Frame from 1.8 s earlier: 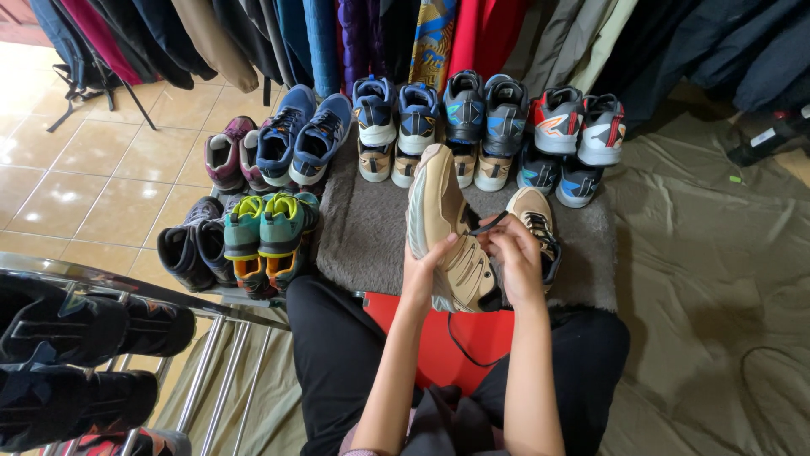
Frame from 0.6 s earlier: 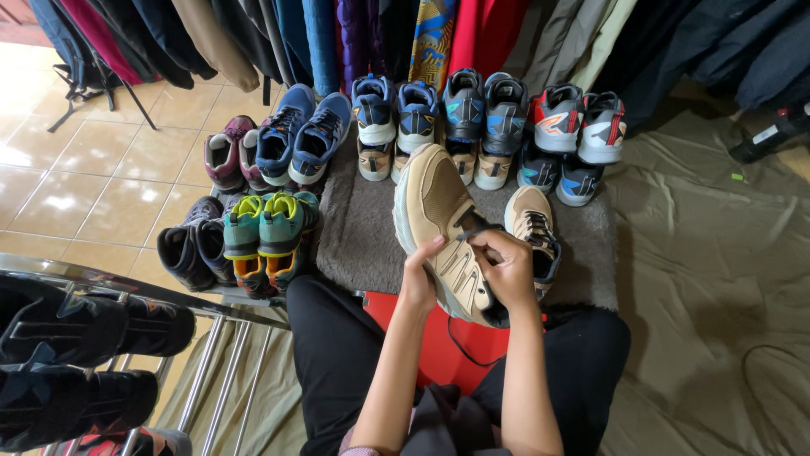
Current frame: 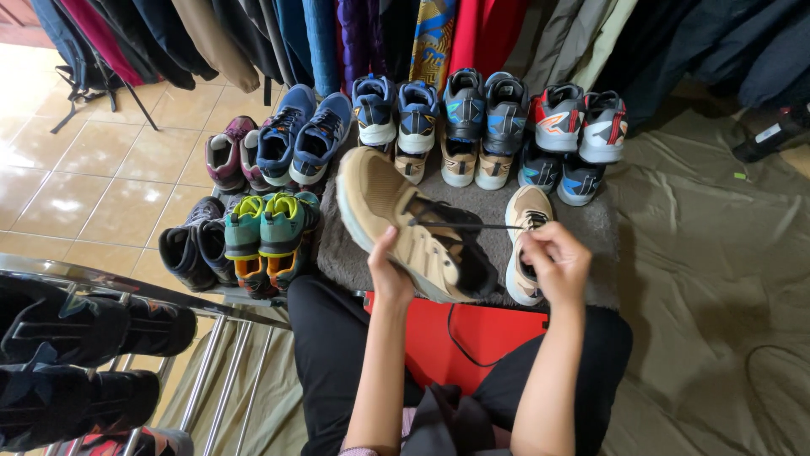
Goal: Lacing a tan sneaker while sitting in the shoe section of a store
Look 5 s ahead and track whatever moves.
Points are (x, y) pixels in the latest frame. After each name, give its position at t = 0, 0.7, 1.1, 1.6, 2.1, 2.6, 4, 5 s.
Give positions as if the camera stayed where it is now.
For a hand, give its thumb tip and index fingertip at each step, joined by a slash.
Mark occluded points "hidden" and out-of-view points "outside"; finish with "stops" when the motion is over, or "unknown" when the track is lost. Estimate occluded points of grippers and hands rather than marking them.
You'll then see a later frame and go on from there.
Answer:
tan sneaker: (411, 228) (430, 238) (422, 235) (429, 236) (410, 233) (400, 237) (424, 235) (398, 230)
black shoelace: (462, 225) (466, 248) (450, 249) (454, 255) (444, 228) (452, 220) (434, 263) (439, 237)
left hand: (393, 223)/(397, 212) (409, 242)/(416, 226) (403, 238)/(405, 223) (426, 239)/(418, 223) (413, 228)/(398, 220) (409, 227)/(382, 223) (409, 241)/(417, 225) (370, 237)/(391, 230)
right hand: (522, 236)/(526, 238) (501, 249)/(487, 223) (497, 243)/(486, 239) (455, 242)/(453, 246) (483, 234)/(472, 246) (510, 235)/(500, 230) (445, 258)/(440, 246) (515, 241)/(517, 239)

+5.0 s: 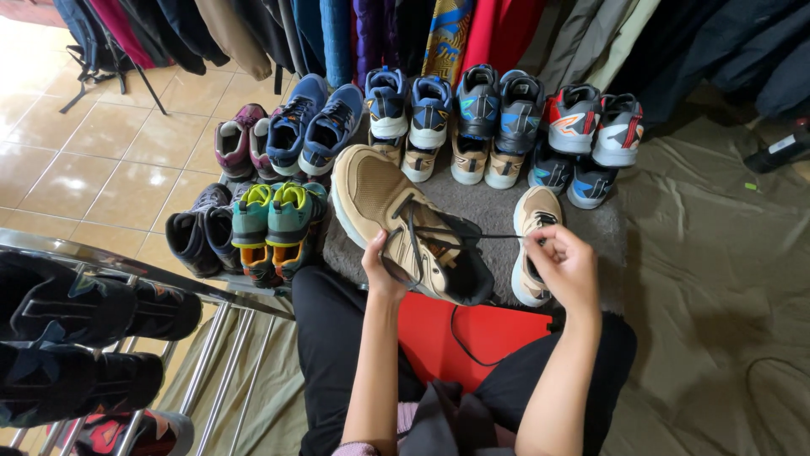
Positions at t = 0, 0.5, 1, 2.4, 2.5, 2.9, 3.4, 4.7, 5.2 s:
tan sneaker: (408, 225) (427, 229) (416, 227) (422, 227) (415, 227) (402, 225) (394, 225) (425, 243) (422, 240)
black shoelace: (449, 234) (448, 241) (435, 237) (441, 238) (441, 240) (453, 248) (454, 272) (437, 231) (438, 227)
left hand: (379, 231)/(399, 226) (416, 226)/(427, 219) (400, 231)/(406, 221) (414, 235)/(415, 219) (404, 234)/(403, 221) (393, 231)/(394, 221) (377, 235)/(383, 220) (398, 225)/(392, 210) (398, 223)/(399, 212)
right hand: (526, 242)/(528, 240) (454, 241)/(453, 236) (486, 239)/(497, 245) (457, 249)/(463, 249) (461, 252)/(469, 254) (480, 260)/(483, 265) (465, 264)/(461, 254) (482, 251)/(474, 251) (481, 243)/(477, 237)

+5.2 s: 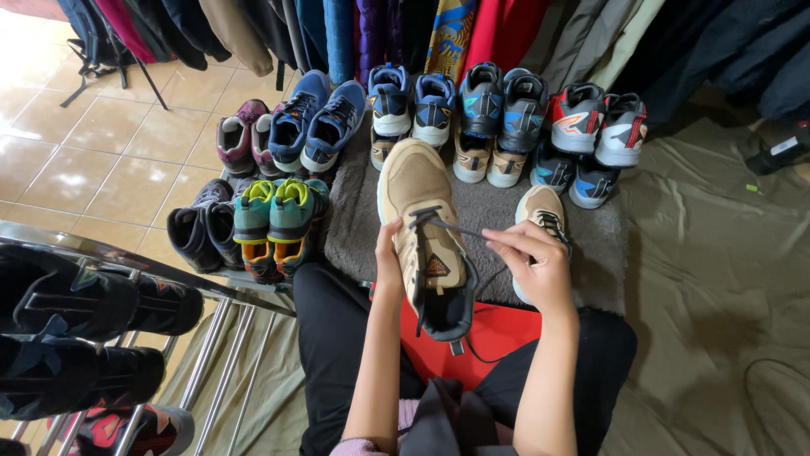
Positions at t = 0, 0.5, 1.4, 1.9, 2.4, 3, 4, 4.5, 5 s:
tan sneaker: (425, 238) (423, 238) (422, 256) (422, 260) (410, 247) (349, 241) (374, 231) (438, 248) (457, 257)
black shoelace: (443, 225) (441, 230) (444, 231) (452, 234) (443, 213) (428, 207) (436, 231) (459, 223) (479, 233)
left hand: (402, 221)/(403, 210) (396, 212)/(389, 195) (403, 211)/(422, 216) (413, 224)/(430, 235) (385, 208)/(412, 221) (366, 208)/(392, 213) (341, 207)/(368, 199) (416, 212)/(442, 213) (439, 214)/(457, 223)
right hand: (486, 241)/(482, 236) (482, 236)/(471, 248) (498, 231)/(486, 246) (506, 233)/(496, 243) (517, 225)/(511, 246) (605, 228)/(604, 230) (591, 216)/(586, 209) (501, 237)/(516, 222) (501, 243)/(521, 230)

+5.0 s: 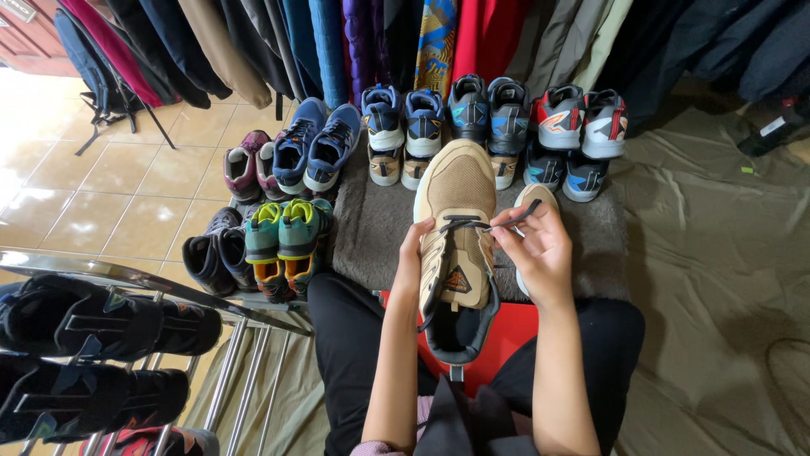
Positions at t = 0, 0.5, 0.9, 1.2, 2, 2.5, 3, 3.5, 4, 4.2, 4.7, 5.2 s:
tan sneaker: (457, 248) (453, 245) (447, 239) (445, 239) (450, 239) (447, 234) (422, 229) (402, 227) (425, 229) (420, 228) (395, 227) (417, 242)
black shoelace: (475, 224) (465, 219) (464, 219) (466, 220) (470, 218) (472, 214) (451, 210) (439, 217) (457, 215) (452, 215) (443, 229) (460, 230)
left hand: (436, 209)/(454, 218) (432, 215)/(428, 202) (435, 214)/(424, 201) (441, 213)/(428, 205) (441, 215)/(452, 220) (443, 211)/(451, 212) (410, 211)/(420, 209) (407, 229)/(393, 212) (436, 245)/(416, 214) (425, 239)/(407, 216) (389, 231)/(378, 216) (414, 264)/(406, 223)
right hand: (495, 231)/(513, 217) (503, 221)/(506, 219) (481, 232)/(493, 212) (480, 233)/(485, 213) (483, 215)/(477, 221) (487, 217)/(482, 224) (534, 214)/(540, 214) (513, 228)/(516, 217) (460, 230)/(458, 225) (460, 230)/(458, 232) (500, 237)/(498, 257) (511, 204)/(493, 208)

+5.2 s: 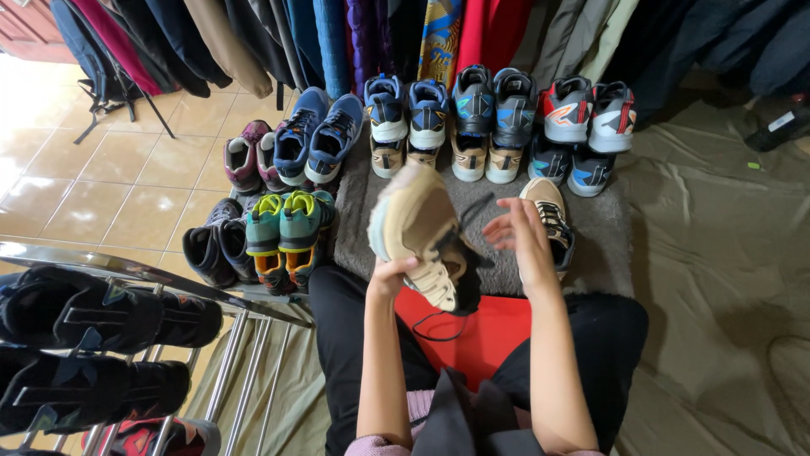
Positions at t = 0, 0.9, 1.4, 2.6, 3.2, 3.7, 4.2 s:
tan sneaker: (420, 237) (418, 249) (415, 250) (422, 227) (401, 224) (415, 224) (412, 224)
black shoelace: (464, 225) (468, 243) (466, 242) (461, 215) (443, 227) (446, 218) (457, 230)
left hand: (418, 260)/(410, 218) (398, 260)/(404, 224) (396, 261)/(405, 226) (423, 246)/(414, 218) (396, 235)/(388, 215) (416, 237)/(403, 211) (410, 235)/(400, 217)
right hand: (518, 200)/(498, 204) (531, 238)/(525, 242) (534, 237)/(528, 236) (457, 234)/(456, 229) (479, 268)/(482, 278) (458, 235)/(458, 233) (471, 239)/(472, 255)

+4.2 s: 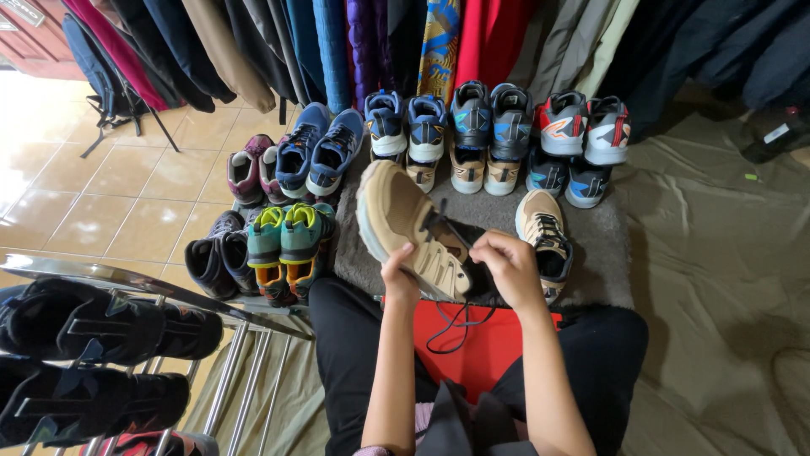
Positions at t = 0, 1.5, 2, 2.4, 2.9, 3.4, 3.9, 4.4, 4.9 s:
tan sneaker: (413, 233) (409, 234) (366, 258) (337, 272) (386, 244) (444, 235) stops
black shoelace: (456, 238) (464, 241) (438, 221) (450, 237) (477, 256) (503, 228) (512, 219) (507, 224) (498, 229)
left hand: (410, 244)/(400, 226) (402, 227)/(405, 220) (344, 249)/(331, 263) (311, 256)/(307, 293) (379, 225)/(343, 249) (450, 226)/(415, 220) (466, 225)/(427, 213) stops
right hand: (469, 247)/(471, 263) (488, 229)/(483, 248) (560, 207)/(551, 218) (617, 223)/(616, 213) (558, 215)/(554, 205) (509, 222)/(512, 206) (493, 231)/(521, 200) (484, 233)/(507, 206) (492, 238)/(493, 214)

